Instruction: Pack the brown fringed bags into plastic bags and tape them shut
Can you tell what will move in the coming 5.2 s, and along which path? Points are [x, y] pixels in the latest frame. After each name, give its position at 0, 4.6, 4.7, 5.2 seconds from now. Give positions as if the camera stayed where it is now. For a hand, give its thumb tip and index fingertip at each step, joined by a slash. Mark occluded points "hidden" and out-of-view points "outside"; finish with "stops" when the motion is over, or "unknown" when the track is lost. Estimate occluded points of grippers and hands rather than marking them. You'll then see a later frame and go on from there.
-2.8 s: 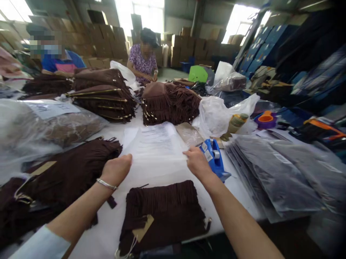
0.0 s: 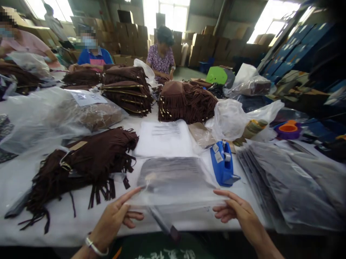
left hand: [136, 202]/[137, 190] [130, 220]/[148, 215] [131, 221]/[149, 216] [135, 227]/[147, 214]
right hand: [224, 198]/[214, 192] [180, 207]/[174, 198] [190, 230]/[182, 216] [205, 235]/[194, 208]

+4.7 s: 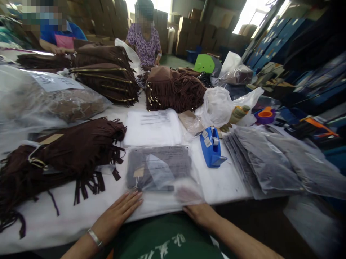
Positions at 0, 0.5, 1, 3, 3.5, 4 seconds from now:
clear plastic bag: [161, 176] [161, 174] [160, 169] [157, 171] [153, 171] [153, 173]
piece of clear tape: hidden hidden hidden [225, 159] [177, 168] [174, 166]
left hand: [125, 210]/[143, 202] [130, 215]/[141, 202] [123, 197]/[128, 192] [164, 180]/[159, 182] [161, 178]/[158, 182] [161, 178]/[159, 182]
right hand: [184, 209]/[176, 198] [198, 210]/[187, 190] [198, 188]/[191, 184] [231, 159]/[236, 153] [184, 177]/[180, 158] [177, 170]/[175, 152]

